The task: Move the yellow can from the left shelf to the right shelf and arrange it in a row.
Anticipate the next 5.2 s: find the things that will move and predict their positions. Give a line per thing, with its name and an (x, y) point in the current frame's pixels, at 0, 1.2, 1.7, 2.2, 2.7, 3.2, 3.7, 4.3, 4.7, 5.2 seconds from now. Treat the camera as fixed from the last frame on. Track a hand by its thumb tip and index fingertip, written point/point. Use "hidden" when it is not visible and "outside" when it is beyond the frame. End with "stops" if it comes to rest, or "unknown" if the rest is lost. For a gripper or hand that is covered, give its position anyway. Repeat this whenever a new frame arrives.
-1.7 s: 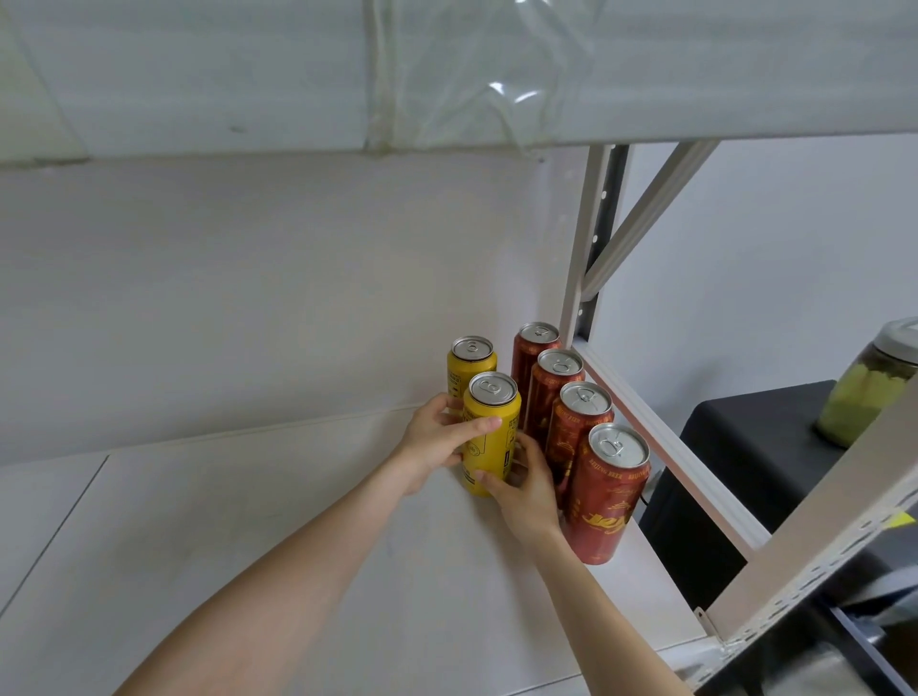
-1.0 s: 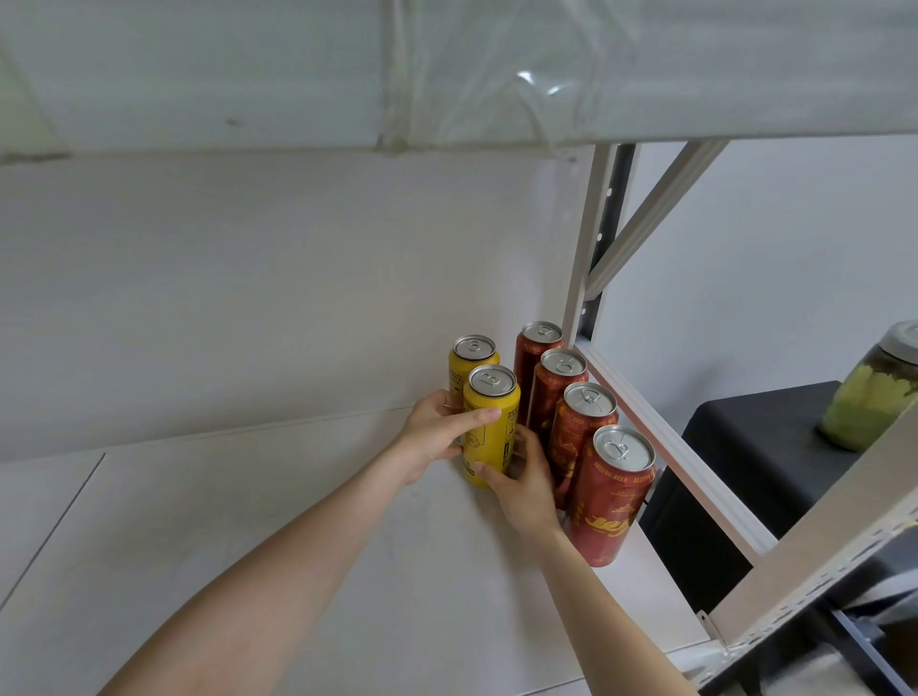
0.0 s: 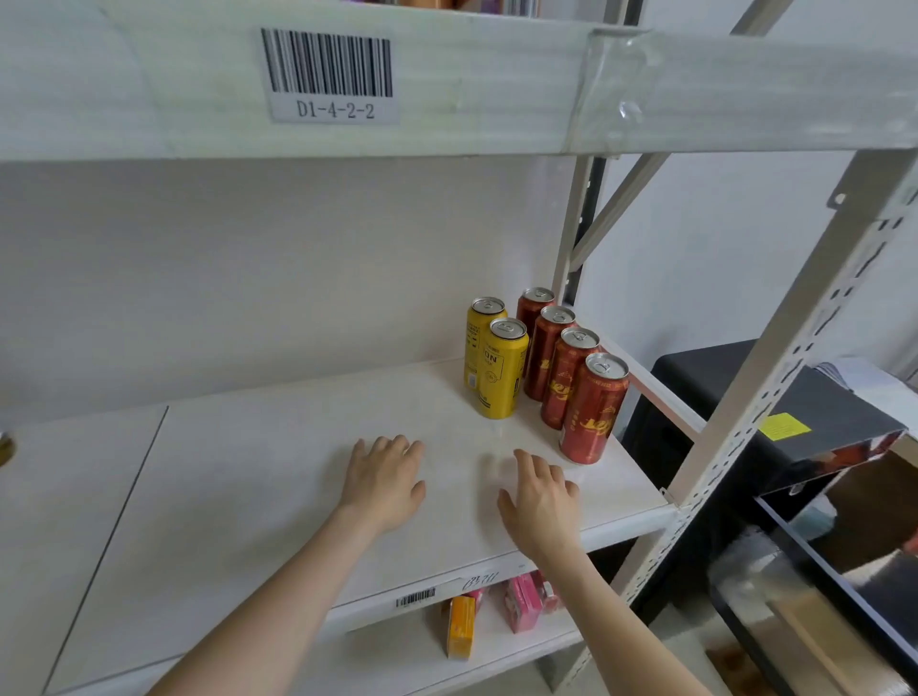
left hand: (422, 476)/(416, 447) outside outside outside outside outside outside outside outside outside
right hand: (501, 486)/(518, 451) outside/(228, 661) outside outside outside outside outside outside outside outside

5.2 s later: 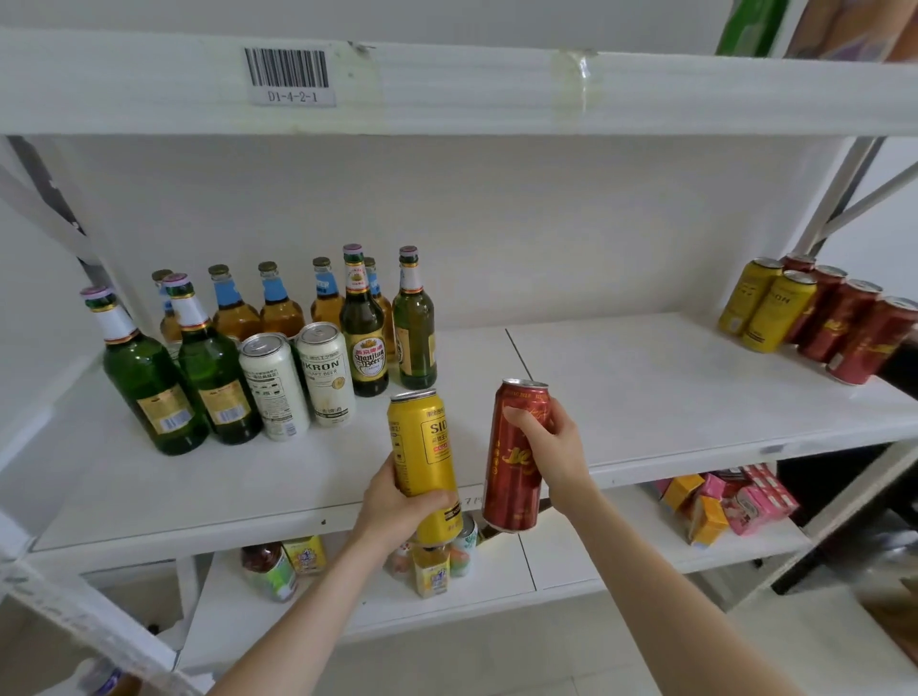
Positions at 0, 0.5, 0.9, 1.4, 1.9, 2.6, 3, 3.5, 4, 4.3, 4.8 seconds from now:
tall yellow can: (425, 468) (569, 502) (676, 495) (765, 435) (887, 429) (870, 365) (834, 352) (821, 344) (812, 335) (797, 331) (798, 331)
tall red can: (516, 455) (659, 487) (769, 487) (847, 433) outside outside outside outside (904, 363) stops
left hand: (456, 496)/(429, 458) (608, 535)/(561, 487) (713, 527)/(663, 479) (794, 467)/(753, 424) outside/(859, 419) (898, 394)/(846, 360) (851, 379)/(820, 349) (838, 372)/(810, 342) (821, 369)/(798, 341) (808, 363)/(779, 337) (807, 363)/(778, 338)
right hand: (507, 411)/(515, 402) (644, 441)/(648, 429) (751, 443)/(755, 430) (832, 398)/(838, 387) outside outside (914, 355)/outside outside (900, 383)/(910, 358) stops

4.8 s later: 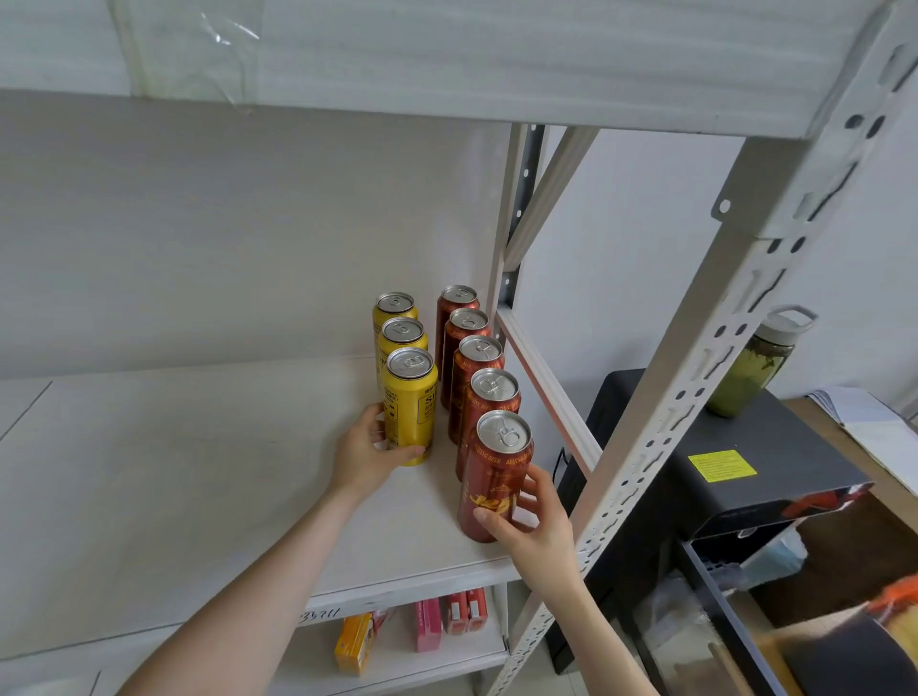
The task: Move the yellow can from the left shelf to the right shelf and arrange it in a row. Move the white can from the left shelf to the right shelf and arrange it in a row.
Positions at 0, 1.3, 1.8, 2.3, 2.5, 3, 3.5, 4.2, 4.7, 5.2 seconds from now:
left hand: (422, 452)/(397, 411) (301, 607)/(294, 534) outside/(125, 667) outside outside outside outside outside outside outside
right hand: (477, 508)/(512, 464) (428, 649)/(474, 566) outside/(345, 664) outside/(39, 688) outside outside outside outside outside outside

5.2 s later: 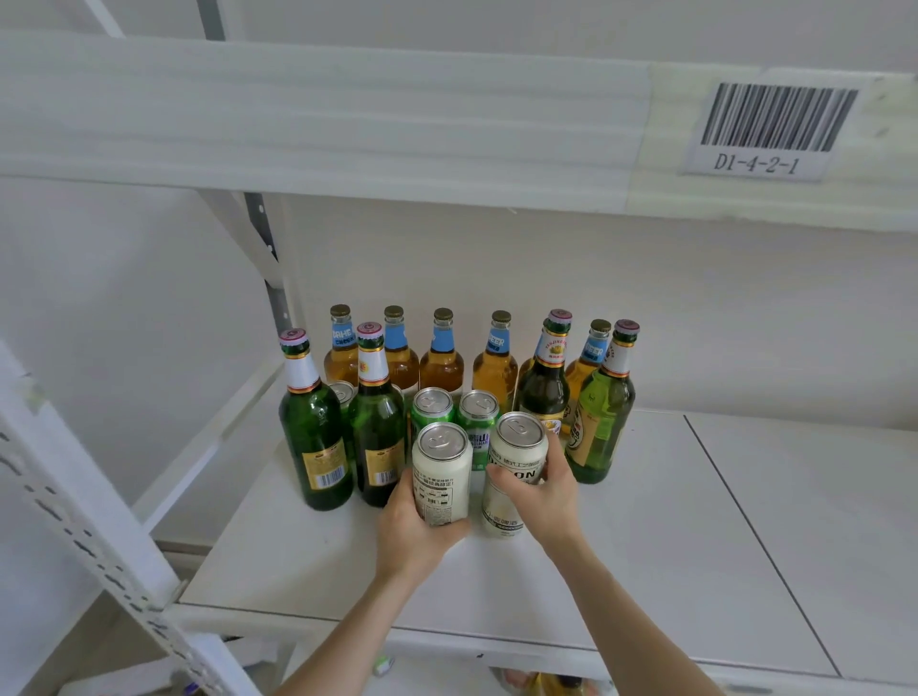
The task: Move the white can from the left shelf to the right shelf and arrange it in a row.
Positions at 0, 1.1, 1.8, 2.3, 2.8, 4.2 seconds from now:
tall white can: (442, 475) (443, 597) outside (858, 649) outside outside
tall white can: (512, 472) (564, 642) outside outside outside outside
left hand: (472, 525)/(437, 467) (476, 653)/(463, 580) outside/(708, 688) outside/(839, 624) outside outside
right hand: (490, 470)/(512, 429) (548, 571)/(568, 566) (850, 675)/(855, 661) outside outside outside

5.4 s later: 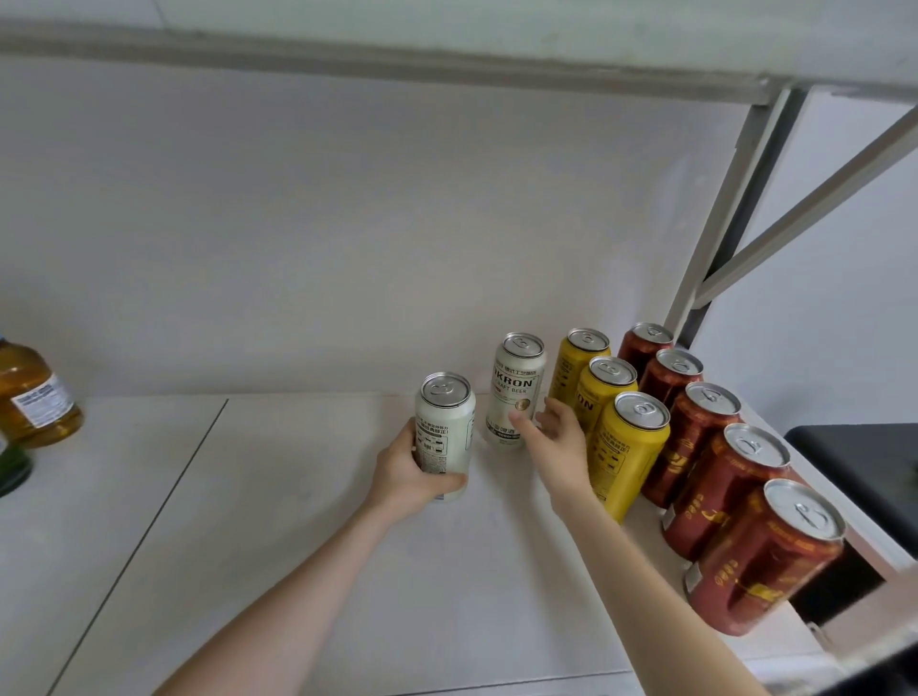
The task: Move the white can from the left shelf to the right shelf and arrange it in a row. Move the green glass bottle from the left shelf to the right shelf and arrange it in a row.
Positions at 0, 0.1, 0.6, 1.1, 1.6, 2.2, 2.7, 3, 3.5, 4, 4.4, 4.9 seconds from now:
tall white can: (445, 433) (444, 434) (457, 440) (521, 446) (524, 430) stops
left hand: (465, 483)/(440, 435) (463, 485)/(439, 438) (452, 506)/(438, 458) (514, 513)/(502, 458) (516, 492)/(501, 443) (517, 483)/(504, 440) (491, 480)/(481, 450) (434, 504)/(427, 468) (401, 576)/(403, 515) outside/(273, 615) outside outside
right hand: (512, 408)/(544, 395) (501, 423)/(528, 408) (447, 442)/(471, 407) (514, 445)/(536, 417) (521, 425)/(544, 401) (525, 419)/(546, 396) (531, 433)/(551, 425) (522, 494)/(554, 462) (499, 583)/(536, 518) outside/(437, 618) outside outside

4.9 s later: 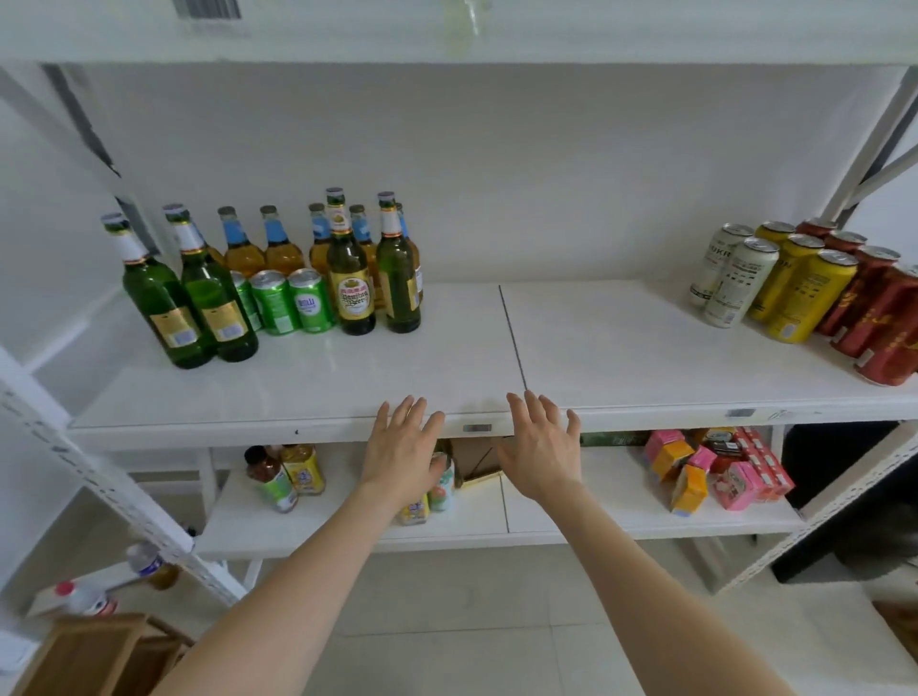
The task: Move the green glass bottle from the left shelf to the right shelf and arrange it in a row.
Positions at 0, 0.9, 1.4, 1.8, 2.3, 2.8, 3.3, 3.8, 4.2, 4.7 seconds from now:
green glass bottle: (163, 307) (163, 307) (163, 307) (163, 307) (164, 308) (141, 332) (103, 362) (166, 373) (269, 391) (395, 363)
green glass bottle: (214, 299) (214, 299) (214, 299) (214, 299) (202, 294) (208, 319) (198, 349) (258, 363) (369, 375) (484, 358)
left hand: (445, 450)/(439, 409) (242, 401)/(242, 365) (155, 364)/(140, 333) (187, 330)/(179, 313) (188, 336)/(192, 317) (165, 351)/(178, 339) (126, 381)/(155, 368) (186, 394)/(215, 379) (293, 414)/(308, 394) (416, 382)/(417, 366)
right hand: (497, 434)/(512, 392) (294, 379)/(321, 346) (210, 328)/(243, 298) (199, 300)/(234, 280) (188, 300)/(205, 268) (192, 304)/(215, 292) (180, 326)/(208, 320) (243, 336)/(270, 327) (353, 351)/(372, 341) (467, 333)/(482, 327)

